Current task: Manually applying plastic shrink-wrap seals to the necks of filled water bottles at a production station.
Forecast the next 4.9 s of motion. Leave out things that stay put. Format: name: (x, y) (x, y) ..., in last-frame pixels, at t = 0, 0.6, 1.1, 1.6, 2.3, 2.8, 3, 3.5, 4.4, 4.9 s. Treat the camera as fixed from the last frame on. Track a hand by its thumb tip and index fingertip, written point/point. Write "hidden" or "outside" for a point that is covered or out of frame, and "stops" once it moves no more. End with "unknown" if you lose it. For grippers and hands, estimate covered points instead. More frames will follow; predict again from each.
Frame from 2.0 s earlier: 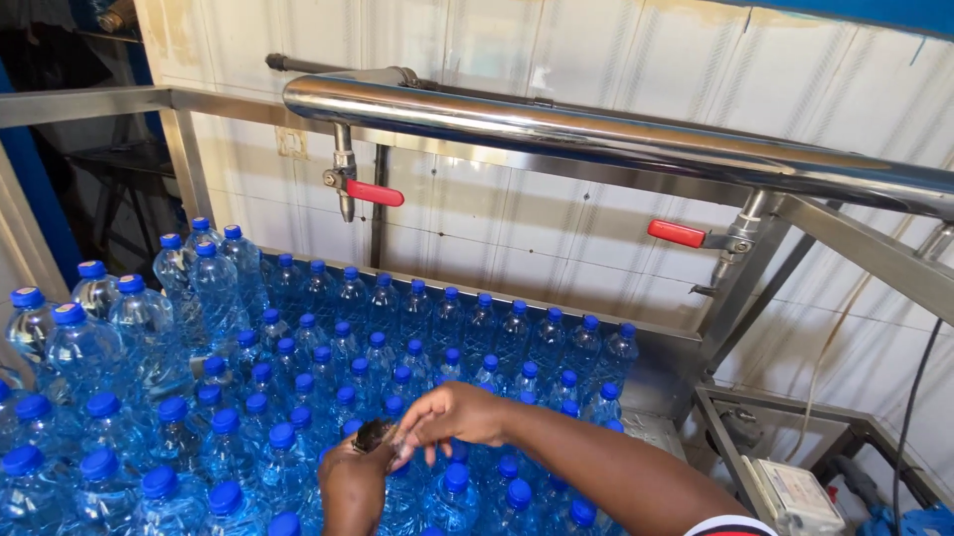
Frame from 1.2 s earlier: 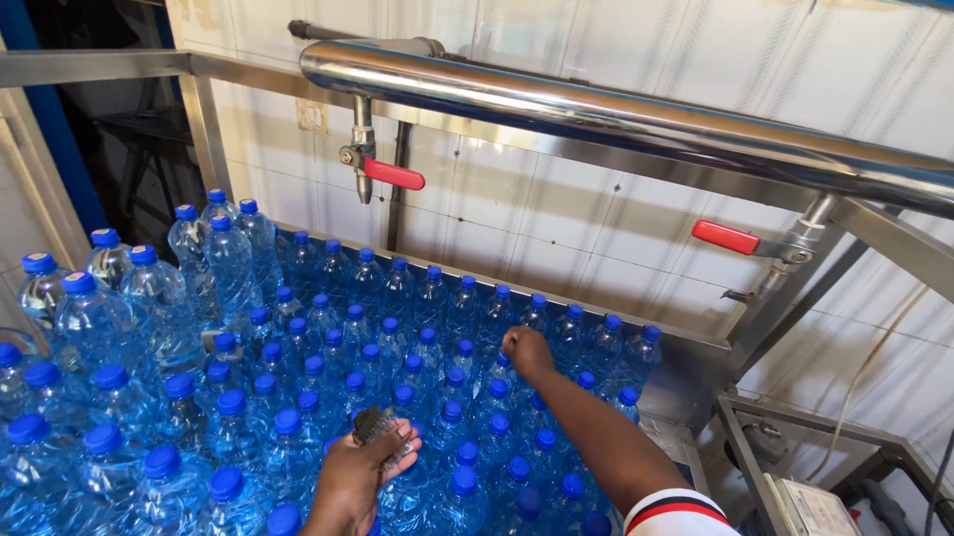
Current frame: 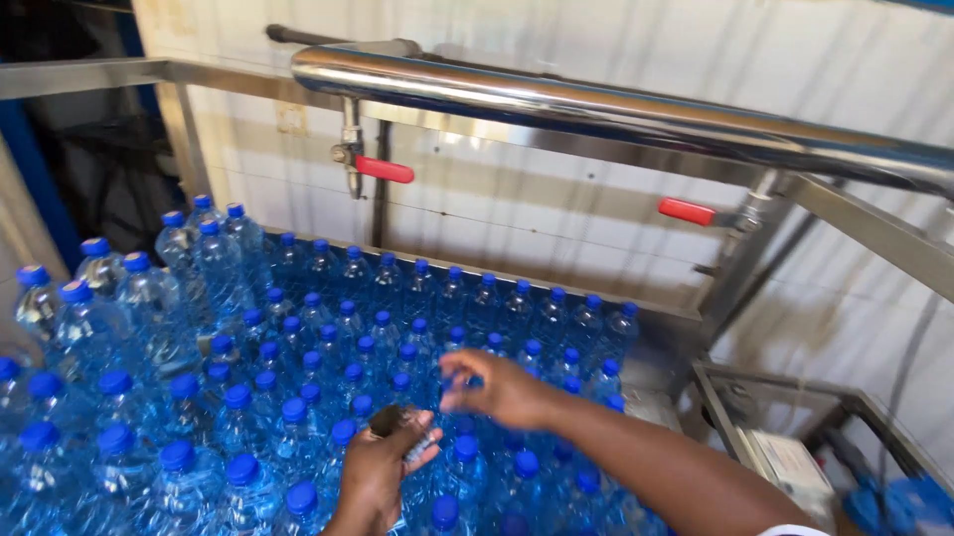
stack of clear shrink seals: (398, 424) (464, 506) (463, 533) (455, 445) (402, 420) (415, 423) (426, 418) (425, 423) (410, 424) (410, 427)
clear shrink seal: hidden hidden outside (519, 446) (446, 400) hidden hidden hidden hidden hidden
clear shrink seal: hidden hidden hidden hidden hidden hidden (465, 405) (472, 423) hidden hidden
left hand: (424, 414)/(425, 416) (499, 527)/(494, 509) outside (491, 454)/(483, 448) (424, 411)/(425, 409) (443, 415)/(435, 408) (459, 415)/(451, 406) (454, 421)/(451, 421) (433, 415)/(426, 413) (442, 418)/(437, 413)
right hand: (442, 403)/(439, 361) (511, 530)/(507, 524) outside (540, 431)/(513, 434) (447, 424)/(445, 408) (455, 437)/(441, 408) (461, 411)/(458, 404) (483, 403)/(467, 412) (485, 437)/(451, 398) (470, 424)/(447, 398)

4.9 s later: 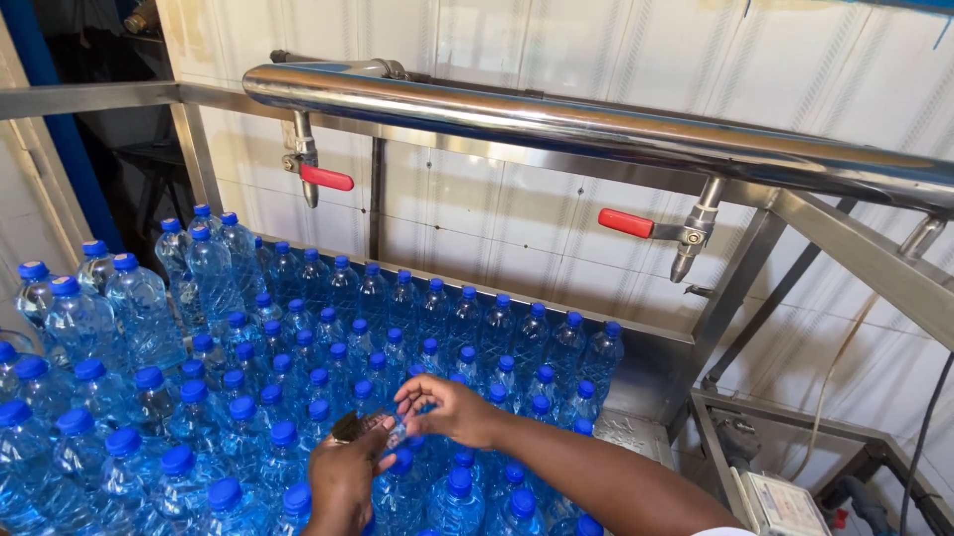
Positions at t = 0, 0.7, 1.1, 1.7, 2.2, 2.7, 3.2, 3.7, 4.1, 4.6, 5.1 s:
clear shrink seal: hidden (408, 410) (408, 432) (455, 373) hidden hidden hidden hidden hidden hidden hidden
clear shrink seal: hidden hidden hidden hidden hidden (399, 412) (471, 338) (475, 338) (466, 332) (503, 355) hidden
left hand: (388, 421)/(385, 416) (405, 422)/(404, 421) (398, 422)/(401, 415) (400, 421)/(391, 427) (402, 420)/(390, 425) (393, 414)/(392, 418) (392, 416)/(389, 417) (376, 412)/(380, 407) (359, 414)/(372, 404) (367, 410)/(380, 404) (366, 413)/(380, 405)
right hand: (405, 427)/(396, 400) (412, 413)/(417, 413) (420, 414)/(406, 423) (448, 376)/(452, 369) (403, 436)/(393, 405) (401, 410)/(407, 406) (468, 334)/(467, 329) (473, 335)/(470, 334) (464, 329)/(461, 327) (497, 348)/(501, 351) (492, 368)/(494, 343)

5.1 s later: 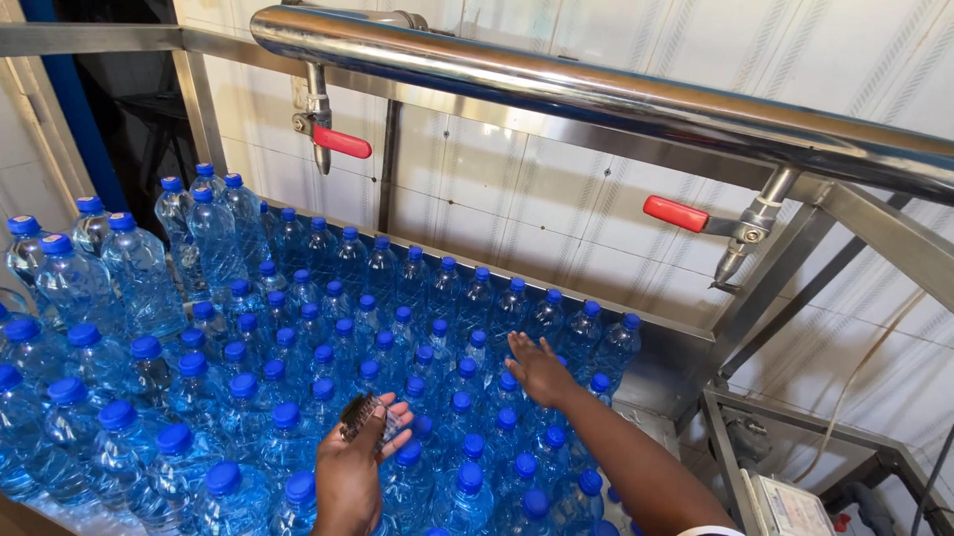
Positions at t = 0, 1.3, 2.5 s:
stack of clear shrink seals: (362, 415) (445, 507) (413, 535)
left hand: (376, 405)/(390, 397) (473, 491)/(486, 483) outside
right hand: (505, 360)/(507, 334) outside/(476, 483) outside/(437, 535)

